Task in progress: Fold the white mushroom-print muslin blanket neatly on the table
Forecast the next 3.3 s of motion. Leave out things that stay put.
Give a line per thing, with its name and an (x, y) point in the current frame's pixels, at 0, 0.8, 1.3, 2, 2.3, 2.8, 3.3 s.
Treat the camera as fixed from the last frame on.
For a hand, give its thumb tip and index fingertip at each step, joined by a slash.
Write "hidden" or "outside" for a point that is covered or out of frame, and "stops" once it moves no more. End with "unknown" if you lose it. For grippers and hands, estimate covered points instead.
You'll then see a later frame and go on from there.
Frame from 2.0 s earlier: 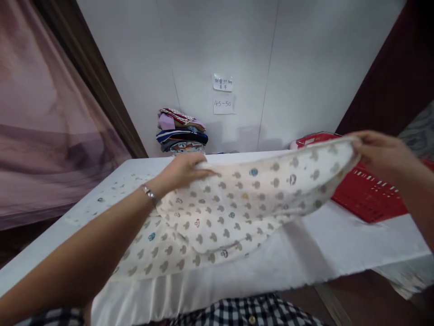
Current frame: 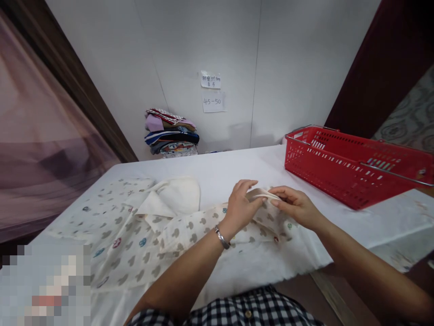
white mushroom-print muslin blanket: (183, 231) (218, 216) (205, 208) (210, 206) (202, 213) (214, 212) (221, 202)
left hand: (263, 198)/(259, 184) (225, 139)/(218, 138) (177, 115)/(166, 115) (169, 128)/(159, 124) (166, 129)/(156, 123) (177, 137)/(168, 134) (213, 119)/(206, 119)
right hand: (274, 202)/(267, 194) (286, 218)/(281, 215) (301, 224)/(296, 224) (342, 215)/(347, 232) (319, 268)/(312, 264) (347, 224)/(337, 224) (333, 217)/(327, 204)

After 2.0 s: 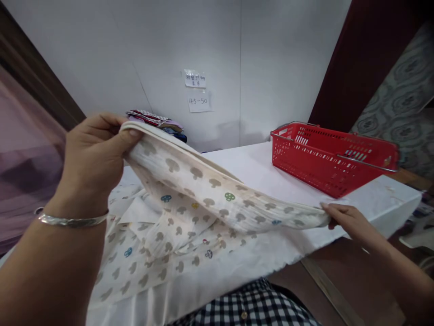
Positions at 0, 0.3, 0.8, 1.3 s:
white mushroom-print muslin blanket: (193, 208) (185, 217) (199, 214) (208, 204)
left hand: (141, 131)/(129, 127) (137, 132)/(125, 125) (152, 140)/(143, 136) (192, 120)/(184, 120)
right hand: (322, 205)/(327, 221) (304, 257)/(298, 254) (327, 213)/(319, 214) (315, 207)/(310, 196)

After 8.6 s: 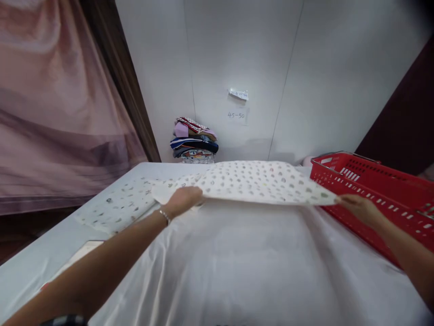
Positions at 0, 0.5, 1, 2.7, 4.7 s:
white mushroom-print muslin blanket: (248, 183) (250, 214) (257, 221) (237, 222) (226, 229)
left hand: (202, 198)/(197, 200) (215, 261)/(211, 260) (223, 273)/(216, 272) (172, 249)/(177, 232) (126, 231)/(127, 229)
right hand: (336, 200)/(336, 200) (365, 260)/(361, 258) (336, 266)/(329, 257) (225, 288)/(225, 289) (220, 293)/(213, 293)

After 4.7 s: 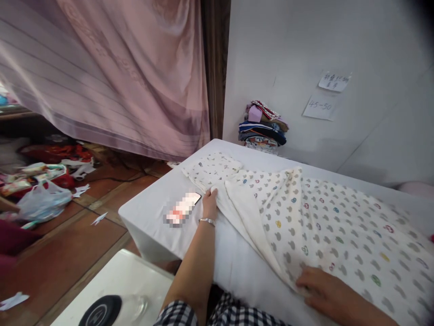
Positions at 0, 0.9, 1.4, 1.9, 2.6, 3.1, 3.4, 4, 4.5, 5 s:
white mushroom-print muslin blanket: (325, 231) (302, 209) (297, 213) (299, 214) (307, 220) (279, 225) (278, 222) (321, 237) (303, 235) (295, 226)
left hand: (217, 190)/(217, 189) (218, 191)/(219, 187) (218, 192)/(219, 187) (216, 190)/(218, 189) (202, 201)/(203, 195) (205, 203)/(206, 197) stops
right hand: (307, 287)/(297, 282) (247, 191)/(246, 192) (222, 193)/(221, 194) (217, 197)/(213, 197) (259, 269)/(246, 256) (249, 176)/(246, 170) (248, 177)/(246, 176) (285, 206)/(280, 208) (266, 189)/(264, 188) (268, 171)/(266, 170)

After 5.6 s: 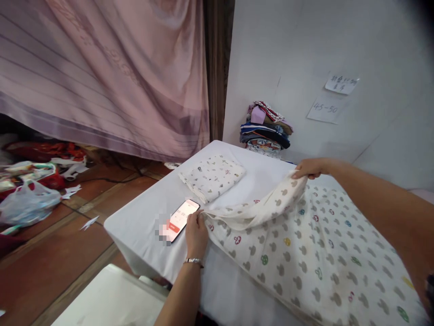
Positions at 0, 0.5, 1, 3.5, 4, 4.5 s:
white mushroom-print muslin blanket: (312, 244) (272, 219) (259, 217) (262, 218) (246, 209) (269, 205)
left hand: (200, 216)/(203, 212) (191, 221)/(194, 216) (192, 223)/(193, 217) unknown
right hand: (292, 179)/(297, 181) (257, 133)/(255, 132) (230, 159)/(230, 157) (238, 161)/(236, 161) (240, 156)/(240, 156) (228, 183)/(225, 176)

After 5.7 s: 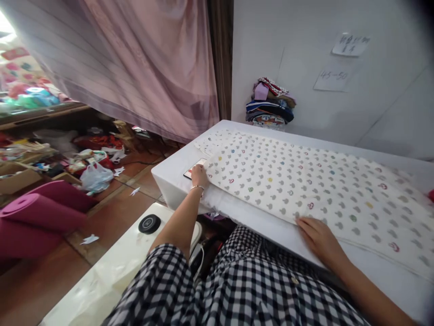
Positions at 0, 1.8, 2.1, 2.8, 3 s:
white mushroom-print muslin blanket: (305, 186) (315, 179) (314, 176) (319, 173) (319, 173)
left hand: (202, 169)/(204, 167) (217, 156)/(214, 156) (222, 163)/(218, 159) (258, 201)/(258, 200) (260, 204)/(257, 204)
right hand: (301, 232)/(294, 223) (288, 207)/(284, 212) (279, 207)/(274, 209) (284, 195)/(280, 199) (287, 192)/(283, 195)

